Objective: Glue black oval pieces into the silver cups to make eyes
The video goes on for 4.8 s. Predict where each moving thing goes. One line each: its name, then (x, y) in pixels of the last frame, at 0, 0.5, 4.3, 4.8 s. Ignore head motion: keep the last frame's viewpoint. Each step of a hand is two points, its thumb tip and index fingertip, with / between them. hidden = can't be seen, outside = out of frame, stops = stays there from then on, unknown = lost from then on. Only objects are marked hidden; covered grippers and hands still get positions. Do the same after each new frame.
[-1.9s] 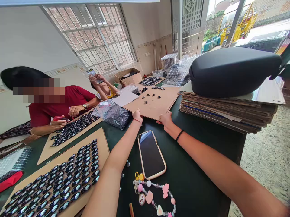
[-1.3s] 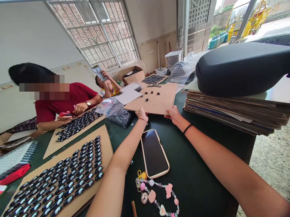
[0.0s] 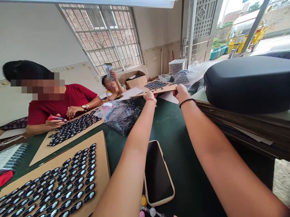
right hand: (176, 85)/(175, 85) (182, 87)/(180, 85) unknown

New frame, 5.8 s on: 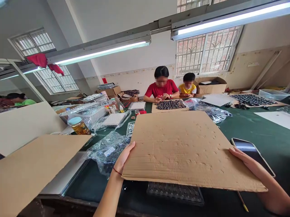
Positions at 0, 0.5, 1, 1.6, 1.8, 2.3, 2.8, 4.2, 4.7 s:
dented cardboard sheet: (181, 148) (179, 122) (175, 126) (176, 128) (174, 129) (170, 127) stops
wooden pick-up stick: (230, 178) (230, 178) (230, 178) (230, 178) (230, 178) (230, 178) (230, 178) (233, 180) (188, 140)
black oval piece: (164, 162) (164, 162) (164, 162) (164, 162) (164, 162) (164, 162) (164, 162) (162, 148) (161, 151)
left hand: (136, 143)/(140, 142) (145, 118)/(145, 118) (146, 124)/(145, 124) (146, 128)/(144, 127) (145, 129)/(143, 128) (145, 128)/(145, 128) (146, 127)/(145, 126) (163, 150)/(166, 149) (166, 151)/(165, 151)

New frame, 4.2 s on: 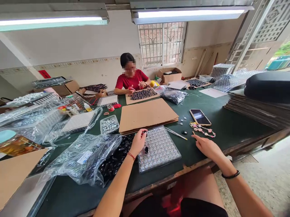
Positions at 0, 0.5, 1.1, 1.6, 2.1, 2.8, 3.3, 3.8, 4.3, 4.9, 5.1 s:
wooden pick-up stick: (195, 135) (165, 116) (166, 117) (171, 113) (165, 120) (166, 120) (163, 125) (168, 120) (163, 129) (161, 131) (161, 132)
black oval piece: (145, 133) (144, 135) (146, 137) (147, 137) (148, 138) (148, 137) (147, 138) (149, 138) stops
left hand: (146, 133)/(148, 131) (149, 132)/(148, 134) (152, 133)/(151, 135) (153, 134)/(153, 135) (154, 135)/(154, 136) (153, 134)/(153, 133) (154, 135)/(154, 135) (124, 124)/(126, 127) (155, 139)/(153, 137) stops
right hand: (198, 142)/(193, 137) (165, 115)/(165, 120) (165, 118)/(163, 118) (167, 114)/(164, 120) (162, 123)/(162, 126) (162, 123)/(160, 126) (161, 128)/(158, 132) (166, 123)/(163, 126) (159, 132)/(157, 134) (158, 134)/(156, 137) (158, 135)/(157, 138)

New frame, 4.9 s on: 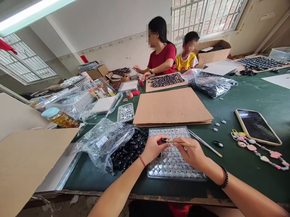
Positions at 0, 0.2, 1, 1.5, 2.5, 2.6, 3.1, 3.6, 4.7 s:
wooden pick-up stick: (181, 143) (182, 145) (184, 134) (176, 131) (207, 107) (207, 107) (194, 116) (193, 126) (199, 127)
black oval piece: (164, 140) (164, 141) (163, 141) (168, 141) (203, 113) stops
black oval piece: hidden hidden hidden hidden (162, 151) (162, 151) (163, 140) (160, 139) hidden
left hand: (171, 145)/(170, 140) (171, 145)/(170, 140) (168, 139)/(169, 140) (172, 145)/(172, 137) (161, 153)/(162, 150) (161, 153)/(163, 149) (165, 138)/(165, 139) (169, 139)/(166, 139) (151, 125)/(152, 124)
right hand: (176, 143)/(173, 145) (175, 144)/(173, 146) (181, 133)/(179, 141) (172, 140)/(170, 136) (208, 112)/(206, 113) (208, 112)/(205, 113) (191, 118)/(190, 125) (186, 125)/(183, 131) (194, 127)/(188, 128)

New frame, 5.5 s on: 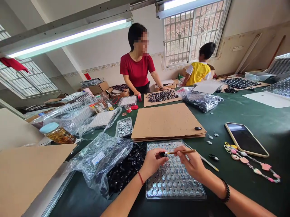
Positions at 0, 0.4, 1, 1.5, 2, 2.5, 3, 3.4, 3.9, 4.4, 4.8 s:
wooden pick-up stick: (181, 152) (181, 153) (179, 156) (179, 158) (182, 146) (175, 146) (174, 145) (204, 117) (200, 116) (202, 117) (200, 120)
black oval piece: (163, 154) (164, 154) (164, 155) (165, 155) (170, 162) (168, 156) (168, 156) (193, 123) (196, 123) stops
left hand: (169, 157)/(167, 153) (170, 158)/(169, 153) (170, 158)/(169, 152) (170, 158)/(169, 153) (175, 165)/(175, 161) (172, 160)/(171, 154) (173, 160)/(169, 153) (168, 154)/(167, 151) (169, 155)/(170, 156) stops
right hand: (179, 152)/(175, 154) (178, 153)/(173, 155) (176, 157)/(172, 159) (174, 158)/(172, 160) (177, 143)/(179, 152) (169, 158)/(172, 153) (171, 158)/(170, 151) (193, 123)/(192, 123) (198, 123)/(197, 123) (200, 121)/(198, 121) (199, 126)/(198, 126)

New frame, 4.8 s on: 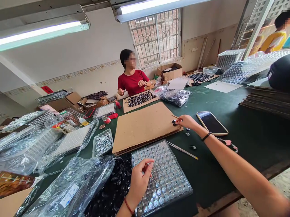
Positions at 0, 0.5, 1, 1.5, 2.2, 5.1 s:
wooden pick-up stick: (177, 118) (165, 130) (159, 150) (166, 157) (162, 165) (166, 144)
left hand: (152, 164)/(155, 161) (152, 164)/(155, 162) (148, 163)/(150, 157) (156, 167)/(156, 164) (148, 164)/(149, 167) unknown
right hand: (177, 123)/(177, 123) (162, 130)/(164, 138) (155, 151)/(157, 155) (160, 159)/(157, 163) (157, 167)/(154, 169) (164, 145)/(160, 147)

